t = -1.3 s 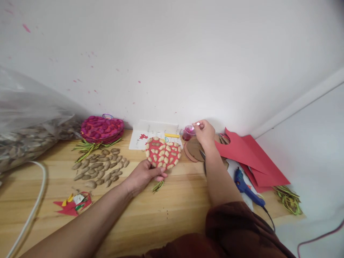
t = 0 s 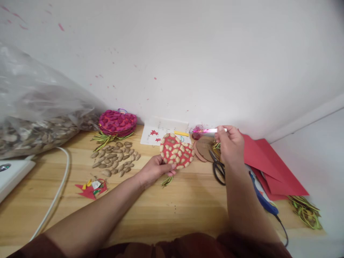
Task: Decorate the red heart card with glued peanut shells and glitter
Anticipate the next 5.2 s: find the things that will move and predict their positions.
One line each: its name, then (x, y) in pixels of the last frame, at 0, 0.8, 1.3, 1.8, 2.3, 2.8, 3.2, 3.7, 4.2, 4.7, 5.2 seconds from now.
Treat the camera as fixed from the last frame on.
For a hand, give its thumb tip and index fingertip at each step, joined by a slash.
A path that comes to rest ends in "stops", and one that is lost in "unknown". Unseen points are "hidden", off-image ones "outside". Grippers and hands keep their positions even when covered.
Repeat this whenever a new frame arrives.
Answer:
red heart card with peanut shells: (177, 151) (180, 156) stops
white-handled paintbrush: (209, 131) (198, 147) (197, 148) (197, 149) (196, 151) (195, 153) stops
right hand: (218, 127)/(217, 130) (202, 150)/(204, 145) (202, 152)/(202, 148) (203, 152)/(203, 149) (199, 153)/(201, 151) (197, 154)/(199, 153) (193, 155)/(195, 154) (194, 155)/(193, 152) stops

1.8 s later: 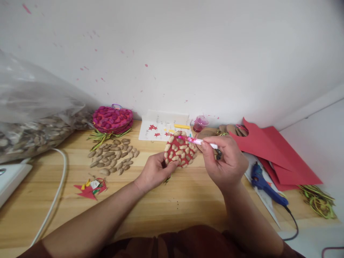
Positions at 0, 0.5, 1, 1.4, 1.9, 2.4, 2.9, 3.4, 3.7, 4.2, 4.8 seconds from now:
white-handled paintbrush: (197, 142) (196, 144) (195, 147) (192, 147) stops
right hand: (204, 145)/(204, 142) (200, 147)/(202, 144) (198, 148)/(199, 147) (193, 149)/(195, 148) stops

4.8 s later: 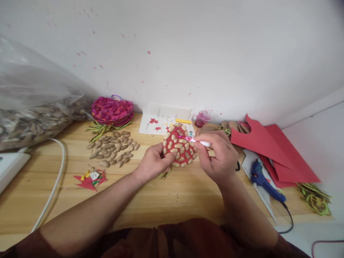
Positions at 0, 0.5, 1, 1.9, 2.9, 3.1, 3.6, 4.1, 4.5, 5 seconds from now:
white-handled paintbrush: (194, 141) (197, 140) (200, 137) (201, 137) (204, 137) (203, 135) (200, 140) stops
right hand: (197, 143)/(196, 141) (199, 143)/(198, 140) (205, 139)/(204, 136) (206, 141)/(206, 137) (209, 138)/(208, 135) (209, 137)/(208, 135) (204, 140)/(203, 140) (205, 140)/(205, 140) (205, 140)/(202, 140) (207, 139)/(205, 139)

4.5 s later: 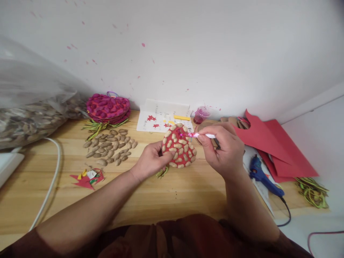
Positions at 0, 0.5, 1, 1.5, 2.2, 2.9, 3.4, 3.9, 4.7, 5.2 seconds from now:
white-handled paintbrush: (197, 135) (199, 135) (201, 134) (204, 133) (198, 135) (205, 131) (204, 134) (204, 131) (205, 134) (206, 131)
left hand: (177, 152)/(172, 155) (176, 149)/(168, 154) (175, 149)/(168, 154) (177, 150)/(167, 155) (178, 148)/(165, 155) (176, 149)/(164, 155) (177, 148)/(165, 156) (177, 149)/(166, 156) (178, 151)/(168, 158) (178, 151)/(168, 158)
right hand: (203, 136)/(200, 136) (205, 135)/(203, 135) (206, 135)/(204, 134) (210, 132)/(208, 133) (203, 135)/(200, 134) (211, 132)/(207, 131) (210, 132)/(207, 132) (209, 133)/(206, 132) (210, 133)/(208, 131) (213, 131)/(209, 130)

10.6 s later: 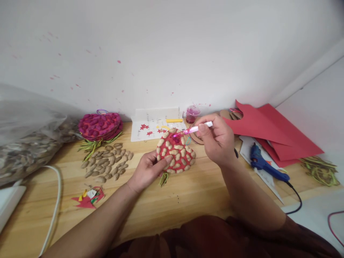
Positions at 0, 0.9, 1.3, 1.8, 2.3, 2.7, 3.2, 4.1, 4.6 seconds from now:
right hand: (202, 124)/(198, 126) (203, 125)/(199, 126) (202, 128)/(199, 127) (204, 128)/(200, 127) (204, 127)/(200, 127) (205, 127)/(200, 127) (202, 129)/(200, 128) (200, 132)/(198, 131) (195, 134)/(193, 134)

